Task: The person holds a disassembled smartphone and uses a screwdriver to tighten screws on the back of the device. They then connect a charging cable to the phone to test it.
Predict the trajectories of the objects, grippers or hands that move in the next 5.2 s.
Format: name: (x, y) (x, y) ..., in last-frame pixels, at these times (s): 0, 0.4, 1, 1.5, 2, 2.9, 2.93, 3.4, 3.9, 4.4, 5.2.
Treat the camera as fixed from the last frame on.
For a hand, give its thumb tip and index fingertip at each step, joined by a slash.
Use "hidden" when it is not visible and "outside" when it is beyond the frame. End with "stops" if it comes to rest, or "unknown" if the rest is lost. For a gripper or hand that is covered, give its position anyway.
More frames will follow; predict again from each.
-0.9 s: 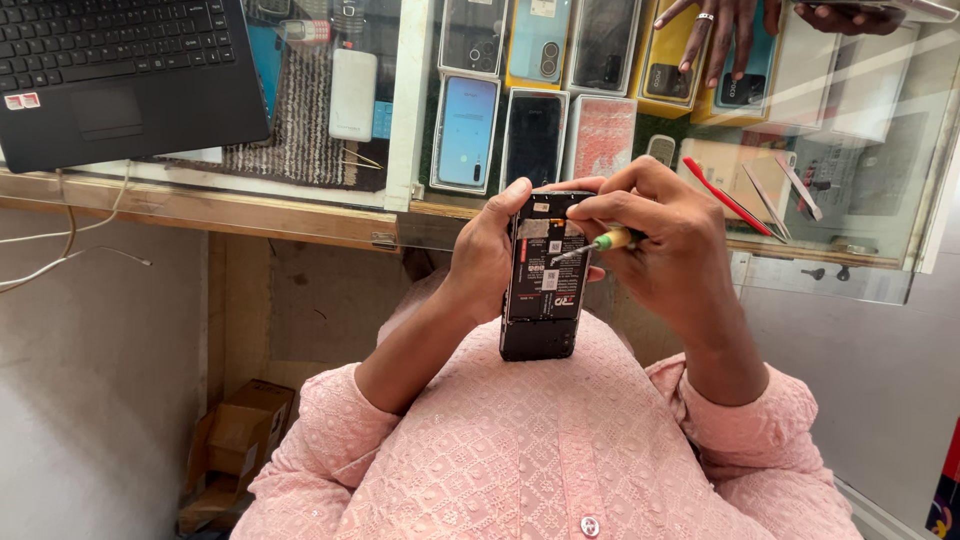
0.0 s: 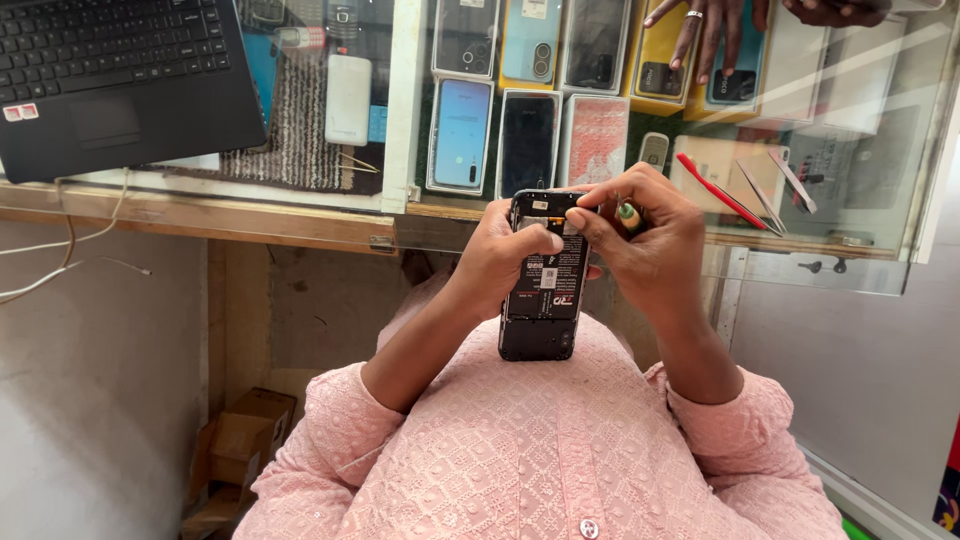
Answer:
disassembled black smartphone: (545, 276) (542, 274) (528, 221) (514, 206) (482, 213) (469, 220) (464, 224) (311, 278) (98, 327) outside outside
green and yellow screwdriver: (627, 216) (642, 187) (613, 247) (591, 229) (546, 230) (542, 210) (540, 207) (562, 160) (517, 164) stops
white charging cable: (30, 285) (30, 285) (30, 285) (30, 285) (30, 285) (30, 285) (30, 285) (30, 285) (30, 285) (30, 285) outside
left hand: (555, 242)/(591, 202) (573, 221)/(592, 189) (549, 200)/(552, 151) (530, 193)/(526, 140) (495, 197)/(483, 151) (484, 210)/(476, 175) (477, 208)/(469, 175) (256, 230)/(279, 205) outside outside outside
right hand: (574, 211)/(586, 204) (653, 202)/(626, 182) (604, 250)/(620, 225) (583, 222)/(603, 217) (550, 220)/(564, 205) (546, 204)/(536, 188) (549, 197)/(538, 177) (563, 149)/(564, 121) (431, 167)/(423, 147) (330, 232)/(314, 225) (171, 313)/(151, 278)

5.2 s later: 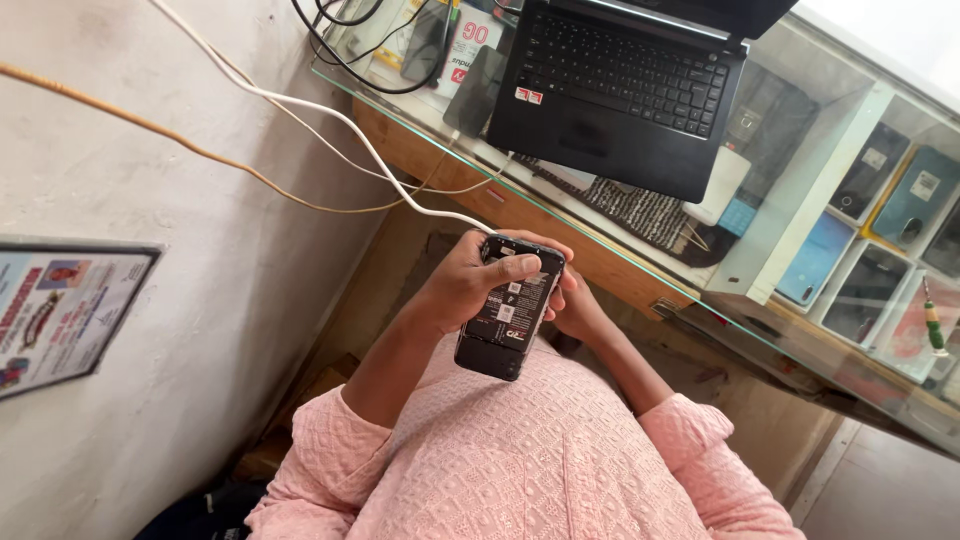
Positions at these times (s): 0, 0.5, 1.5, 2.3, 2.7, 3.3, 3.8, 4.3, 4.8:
disassembled black smartphone: (509, 307) (545, 325) (617, 382) (601, 388) (601, 386) (605, 384) (587, 342) (645, 334) (653, 264)
white charging cable: (360, 138) (380, 208) (531, 198) (531, 169) (533, 159) (496, 195) (451, 165) (412, 203) (353, 241)
left hand: (533, 261)/(561, 253) (563, 274)/(582, 247) (663, 376)/(675, 360) (656, 369)/(670, 351) (660, 368)/(674, 348) (664, 366)/(672, 360) (608, 280)/(640, 285) (593, 249)/(634, 258) (596, 271)/(596, 270)
right hand: (525, 296)/(527, 260) (626, 352)/(633, 371) (687, 335)/(681, 315) (697, 321)/(689, 315) (699, 319)/(691, 314) (682, 330)/(679, 323) (667, 309)/(709, 272) (646, 347)/(667, 320) (663, 260)/(657, 259)

